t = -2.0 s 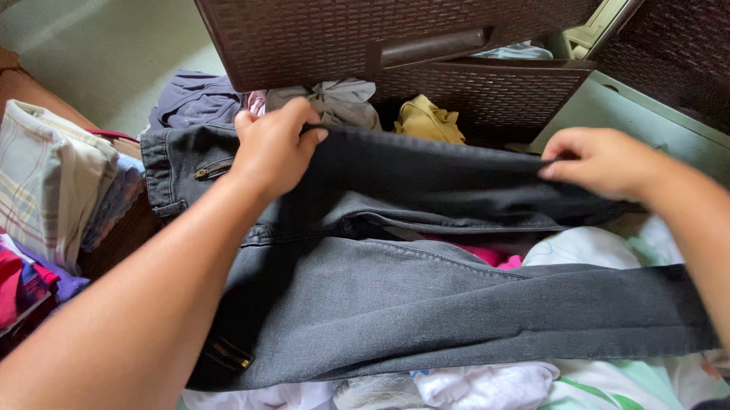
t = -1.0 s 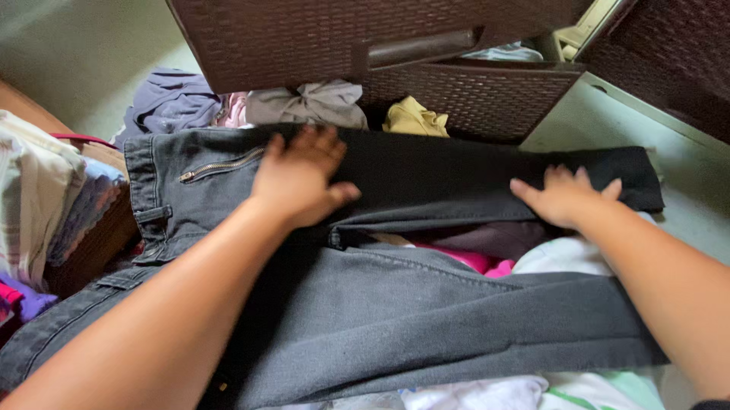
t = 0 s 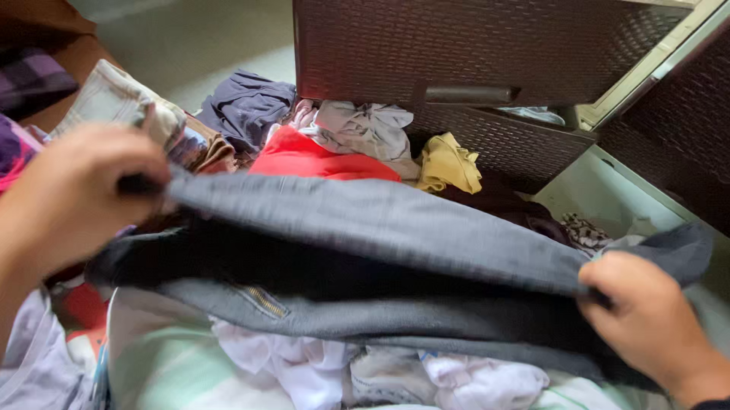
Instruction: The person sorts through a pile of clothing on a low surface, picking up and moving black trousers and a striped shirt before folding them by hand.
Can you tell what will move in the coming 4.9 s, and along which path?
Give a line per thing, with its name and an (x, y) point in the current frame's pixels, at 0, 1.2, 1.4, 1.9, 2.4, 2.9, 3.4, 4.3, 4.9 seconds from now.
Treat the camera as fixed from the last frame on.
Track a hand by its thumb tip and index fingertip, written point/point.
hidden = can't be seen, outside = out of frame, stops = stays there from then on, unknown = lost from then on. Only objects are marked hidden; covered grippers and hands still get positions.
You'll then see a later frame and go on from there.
black trousers: (382, 256) (428, 311) (383, 306) (409, 316) (418, 306) (463, 319) (398, 314) (458, 329) (419, 200)
left hand: (160, 208)/(156, 181) (184, 272)/(182, 279) (157, 209)/(105, 228) (337, 206)/(332, 197) (346, 232)/(319, 212) (258, 309)/(254, 284) (153, 291)/(80, 302) (177, 213)/(225, 197) outside
right hand: (587, 301)/(587, 282) (428, 391)/(441, 371) (367, 270)/(366, 232) (350, 278)/(360, 220) (466, 299)/(489, 261) (341, 342)/(347, 253) (217, 350)/(206, 276) (331, 380)/(339, 256) (364, 262)/(370, 188)

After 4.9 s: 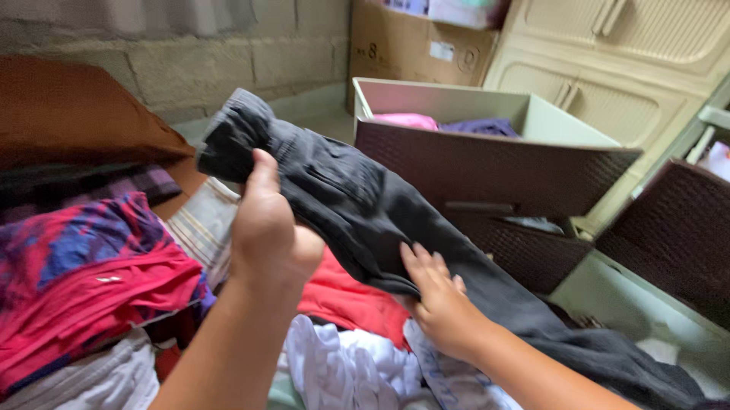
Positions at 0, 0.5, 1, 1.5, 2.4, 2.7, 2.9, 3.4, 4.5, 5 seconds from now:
black trousers: (439, 245) (366, 264) (439, 245) (500, 273) (485, 278) (451, 283) (449, 279) (466, 264) (447, 301) (433, 300)
left hand: (257, 141)/(294, 124) (350, 185)/(353, 180) (540, 308)/(551, 281) (468, 294)/(462, 267) (439, 266)/(431, 242) (398, 283)/(390, 251) (395, 286)/(390, 254) (373, 257)/(374, 238) (434, 255)/(416, 256) (422, 282)/(413, 268)
right hand: (400, 299)/(404, 244) (429, 199)/(370, 214) (521, 222)/(513, 225) (590, 269)/(574, 259) (578, 289)/(579, 288) (548, 288)/(551, 294) (544, 295)/(550, 291) (599, 271)/(595, 272) (555, 348)/(566, 349) (557, 330)/(541, 333)

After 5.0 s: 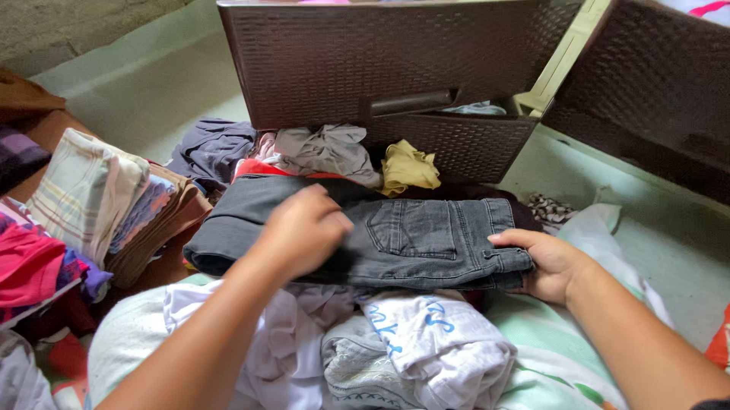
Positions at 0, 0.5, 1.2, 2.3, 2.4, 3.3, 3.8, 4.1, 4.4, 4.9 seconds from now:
black trousers: (365, 237) (348, 230) (404, 128) (357, 234) (357, 231) (335, 213) (378, 213) (366, 226) (374, 226) (391, 228)
left hand: (344, 221)/(336, 208) (239, 186)/(208, 176) (224, 120)/(220, 83) (228, 214)/(224, 212) (227, 211)/(225, 208) (226, 238)/(215, 241) (263, 206)/(269, 218) (250, 217)/(216, 203) (335, 255)/(337, 215) (270, 196)/(254, 185)
right hand: (495, 239)/(482, 244) (467, 220)/(472, 237) (563, 160)/(557, 126) (324, 203)/(320, 180) (298, 192)/(297, 166) (276, 146)/(288, 151) (304, 219)/(307, 175) (436, 213)/(441, 205) (465, 243)/(465, 235) (520, 225)/(539, 229)

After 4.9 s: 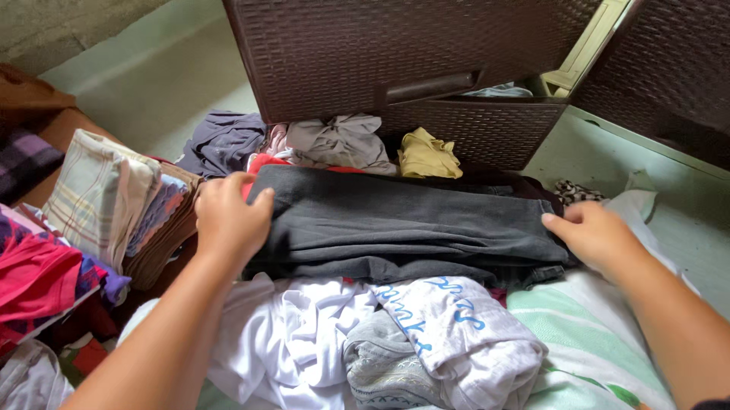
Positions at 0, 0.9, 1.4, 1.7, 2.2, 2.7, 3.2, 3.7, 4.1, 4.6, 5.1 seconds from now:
black trousers: (405, 225) (383, 223) (390, 226) (369, 226) (371, 197) (287, 234) (296, 195) (303, 219) (285, 208) (265, 210) (206, 121)
left hand: (274, 194)/(256, 183) (273, 170)/(246, 153) (356, 214)/(327, 183) (420, 260)/(408, 218) (412, 259)/(387, 218) (170, 169)/(235, 207) (233, 199)/(249, 207) (250, 222)/(236, 234) (300, 259)/(281, 211) (323, 293)/(261, 217) (167, 121)/(149, 98)
right hand: (544, 219)/(565, 223) (495, 228)/(529, 226) (507, 222)/(509, 219) (498, 237)/(515, 212) (453, 123)/(438, 113) (218, 174)/(218, 151) (215, 219)/(205, 193) (313, 236)/(313, 197) (349, 213)/(347, 227) (312, 200)/(330, 215) (290, 153)/(329, 89)

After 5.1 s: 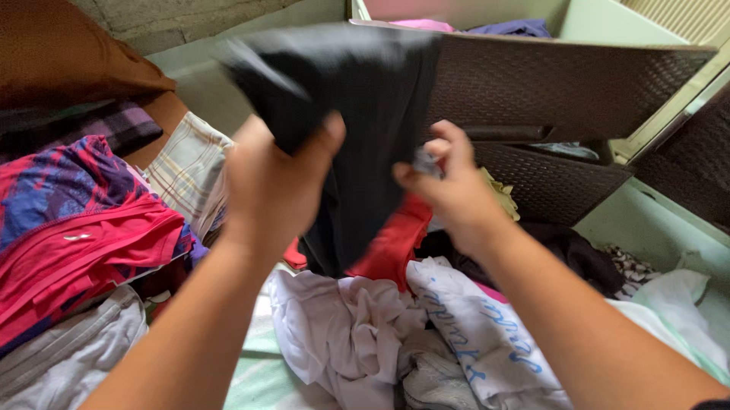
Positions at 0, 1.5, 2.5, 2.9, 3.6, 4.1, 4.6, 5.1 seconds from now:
black trousers: (348, 131) (81, 336) stops
dark brown garment: (559, 256) (559, 256) (559, 256) (520, 258) (509, 198) (565, 220) (552, 216) (515, 248)
black and white striped shirt: (630, 271) (630, 271) (630, 271) (630, 271) (630, 271) (627, 261) (591, 268) (564, 209)
left hand: (335, 127)/(317, 107) outside (406, 208)/(378, 171) (497, 242)/(476, 208) (430, 190)/(422, 149) (513, 207)/(493, 188) (497, 216)/(478, 192) (443, 273)/(406, 196)
right hand: (399, 168)/(432, 123) outside/(89, 314) (425, 240)/(426, 205) (504, 255)/(539, 219) (538, 180)/(527, 160) (560, 268)/(583, 262) (590, 295)/(598, 292) (592, 178)/(581, 168)

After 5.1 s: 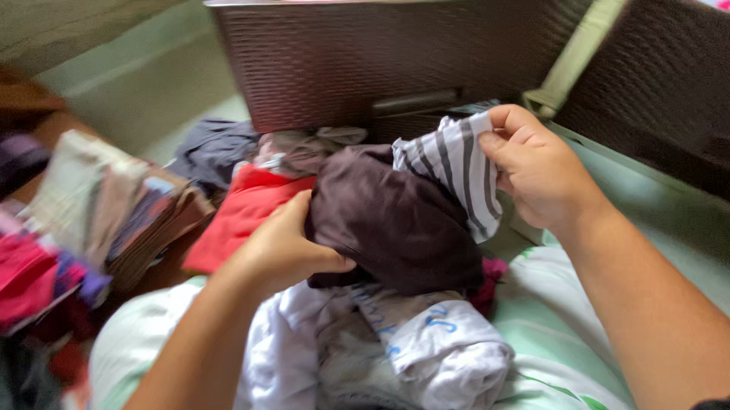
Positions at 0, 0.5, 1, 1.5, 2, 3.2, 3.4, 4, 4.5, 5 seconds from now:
dark brown garment: (388, 222) (283, 400) stops
black and white striped shirt: (456, 171) (374, 233) (422, 235) (400, 248) (379, 175) (338, 210) (298, 182) (374, 211) (310, 247) (370, 225)
left hand: (352, 257)/(310, 183) (345, 191)/(335, 177) (367, 168)/(353, 162) (301, 213)/(290, 161) (131, 109)/(123, 97) (278, 127)/(297, 146) (233, 82)/(288, 90) (11, 53)/(85, 85) (134, 51)/(263, 46) (228, 115)/(236, 105)
right hand: (484, 135)/(473, 126) (410, 150)/(435, 119) (442, 150)/(436, 150) (544, 93)/(541, 86) (616, 101)/(609, 32) (384, 127)/(393, 115) (348, 263)/(365, 211) (555, 113)/(533, 103) (373, 205)/(358, 188) (591, 72)/(560, 94)

